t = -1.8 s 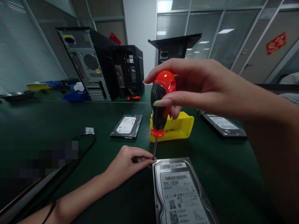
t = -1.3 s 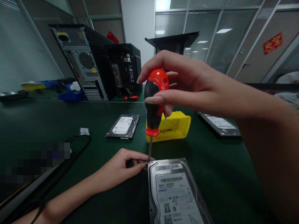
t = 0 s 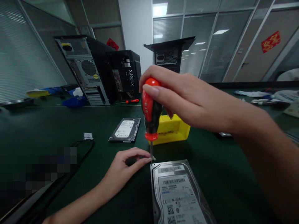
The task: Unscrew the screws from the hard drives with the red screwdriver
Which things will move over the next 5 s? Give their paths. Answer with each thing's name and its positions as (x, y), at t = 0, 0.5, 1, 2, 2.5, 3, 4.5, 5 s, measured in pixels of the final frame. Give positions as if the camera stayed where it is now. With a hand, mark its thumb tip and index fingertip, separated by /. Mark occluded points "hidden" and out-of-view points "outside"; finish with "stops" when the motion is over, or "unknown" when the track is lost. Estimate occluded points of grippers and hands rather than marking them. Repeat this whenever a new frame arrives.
left hand: (149, 158)/(152, 159) (150, 160)/(155, 158) (149, 159)/(154, 156) (150, 160)/(155, 156) (152, 160)/(156, 157) (150, 161)/(155, 156) (145, 148)/(153, 154) (146, 148)/(154, 154)
right hand: (150, 86)/(142, 96) (139, 92)/(129, 99) (135, 102)/(144, 99) (140, 90)/(137, 100) (138, 95)/(150, 105) (141, 95)/(156, 104) (141, 77)/(134, 85) (135, 72)/(140, 87)

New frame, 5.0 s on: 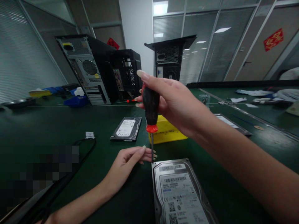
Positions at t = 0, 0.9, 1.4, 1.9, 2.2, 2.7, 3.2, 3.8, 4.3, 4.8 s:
red and black screwdriver: (152, 119) (151, 118) (151, 118) (151, 120) (151, 120) (157, 119) (152, 119) (142, 116) (144, 120) (141, 116)
right hand: (136, 71)/(141, 86) (145, 74)/(140, 82) (132, 76)/(141, 79) (130, 77)/(136, 77) (131, 88)/(134, 77) (141, 82)/(144, 76) (134, 87)/(135, 87) (136, 102)/(128, 100) (144, 113)/(136, 107) (121, 104)/(133, 100)

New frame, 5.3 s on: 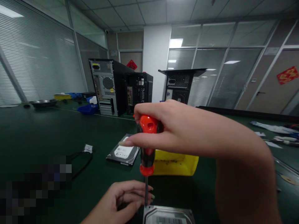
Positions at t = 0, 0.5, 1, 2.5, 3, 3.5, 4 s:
red and black screwdriver: (148, 159) (158, 156) (157, 158) (145, 170) (153, 165) (151, 164) (153, 162)
right hand: (122, 144)/(139, 132) (141, 134)/(146, 133) (133, 137)/(151, 141) (123, 165)/(126, 153) (152, 151)/(131, 139) (151, 161)/(142, 142) (147, 144)/(135, 135)

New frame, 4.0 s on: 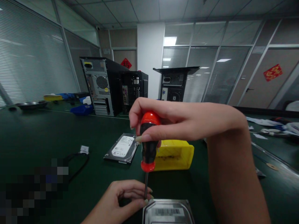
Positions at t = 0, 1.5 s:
left hand: (149, 202)/(151, 194) (147, 196)/(150, 194)
right hand: (143, 139)/(131, 131) (141, 132)/(129, 129)

